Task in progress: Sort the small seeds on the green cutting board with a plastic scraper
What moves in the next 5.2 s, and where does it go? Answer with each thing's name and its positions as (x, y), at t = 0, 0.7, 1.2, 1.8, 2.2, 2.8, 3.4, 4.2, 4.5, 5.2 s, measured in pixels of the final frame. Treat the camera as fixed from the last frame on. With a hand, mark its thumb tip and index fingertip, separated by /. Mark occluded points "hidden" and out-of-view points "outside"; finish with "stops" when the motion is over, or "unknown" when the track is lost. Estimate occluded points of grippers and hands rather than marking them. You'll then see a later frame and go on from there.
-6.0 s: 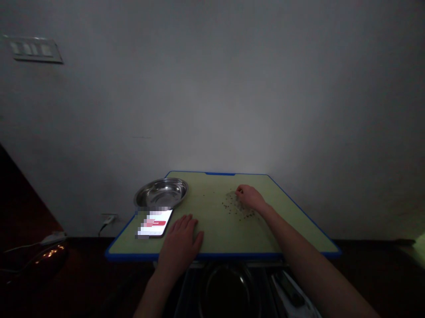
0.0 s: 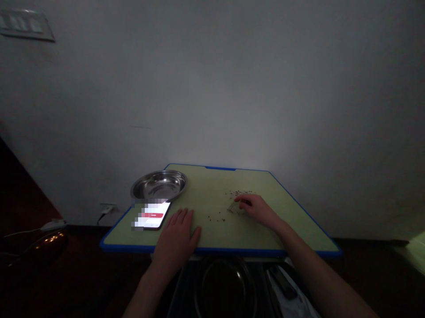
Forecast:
clear plastic scraper: (234, 207) (222, 202) (221, 212) (221, 210) (232, 206) (218, 202) (217, 204) (209, 210) (210, 214) (217, 216)
right hand: (240, 205)/(233, 202) (229, 200)/(222, 197) (228, 208)/(221, 206) (228, 207)/(222, 205) (236, 203)/(231, 201) (223, 198)/(219, 197) (223, 200)/(218, 199) (212, 203)/(205, 204) (213, 207)/(205, 210) (222, 208)/(215, 210)

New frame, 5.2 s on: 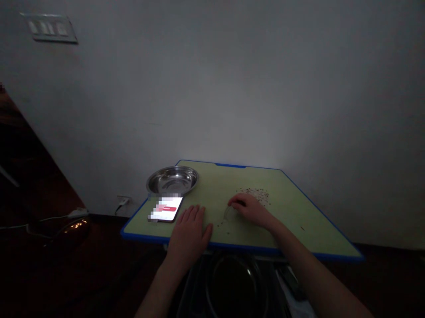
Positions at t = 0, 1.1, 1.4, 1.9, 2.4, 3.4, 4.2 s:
clear plastic scraper: (228, 212) (232, 213) (225, 208) (214, 221) (227, 232) (286, 206) (284, 204)
right hand: (233, 204)/(227, 206) (237, 205)/(231, 206) (233, 202)/(228, 203) (217, 211)/(211, 214) (228, 222)/(222, 226) (295, 203)/(294, 211) (288, 209)/(286, 205)

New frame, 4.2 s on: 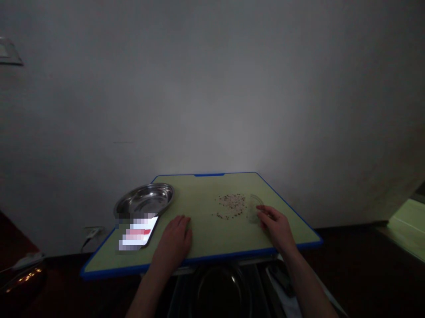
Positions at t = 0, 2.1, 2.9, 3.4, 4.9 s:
clear plastic scraper: (254, 208) (252, 210) (203, 228) (228, 203) (229, 188)
right hand: (258, 212)/(257, 208) (252, 215)/(260, 221) (210, 223)/(207, 221) (232, 200)/(230, 201) (233, 186)/(232, 186)

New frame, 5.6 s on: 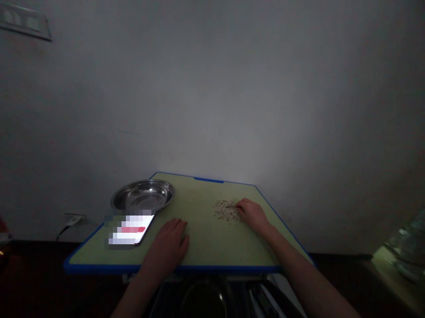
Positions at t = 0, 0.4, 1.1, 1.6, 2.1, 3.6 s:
clear plastic scraper: (232, 208) (235, 208) (246, 210) (232, 201) (241, 203) (231, 199)
right hand: (239, 209)/(236, 211) (241, 206)/(237, 206) (246, 203)/(248, 207) (231, 198)/(232, 198) (240, 200)/(241, 199) (232, 198)/(232, 199)

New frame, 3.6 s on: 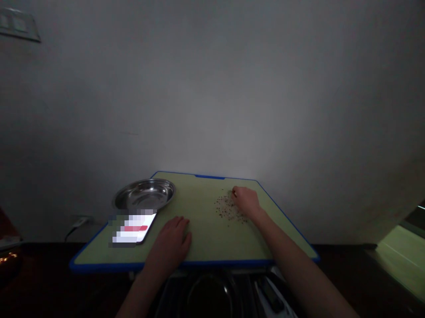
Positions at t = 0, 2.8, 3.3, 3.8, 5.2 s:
clear plastic scraper: (231, 195) (231, 181) (215, 189) (216, 202) (236, 215)
right hand: (232, 194)/(232, 195) (234, 180)/(234, 183) (220, 191)/(219, 193) (223, 199)/(222, 203) (244, 216)/(238, 214)

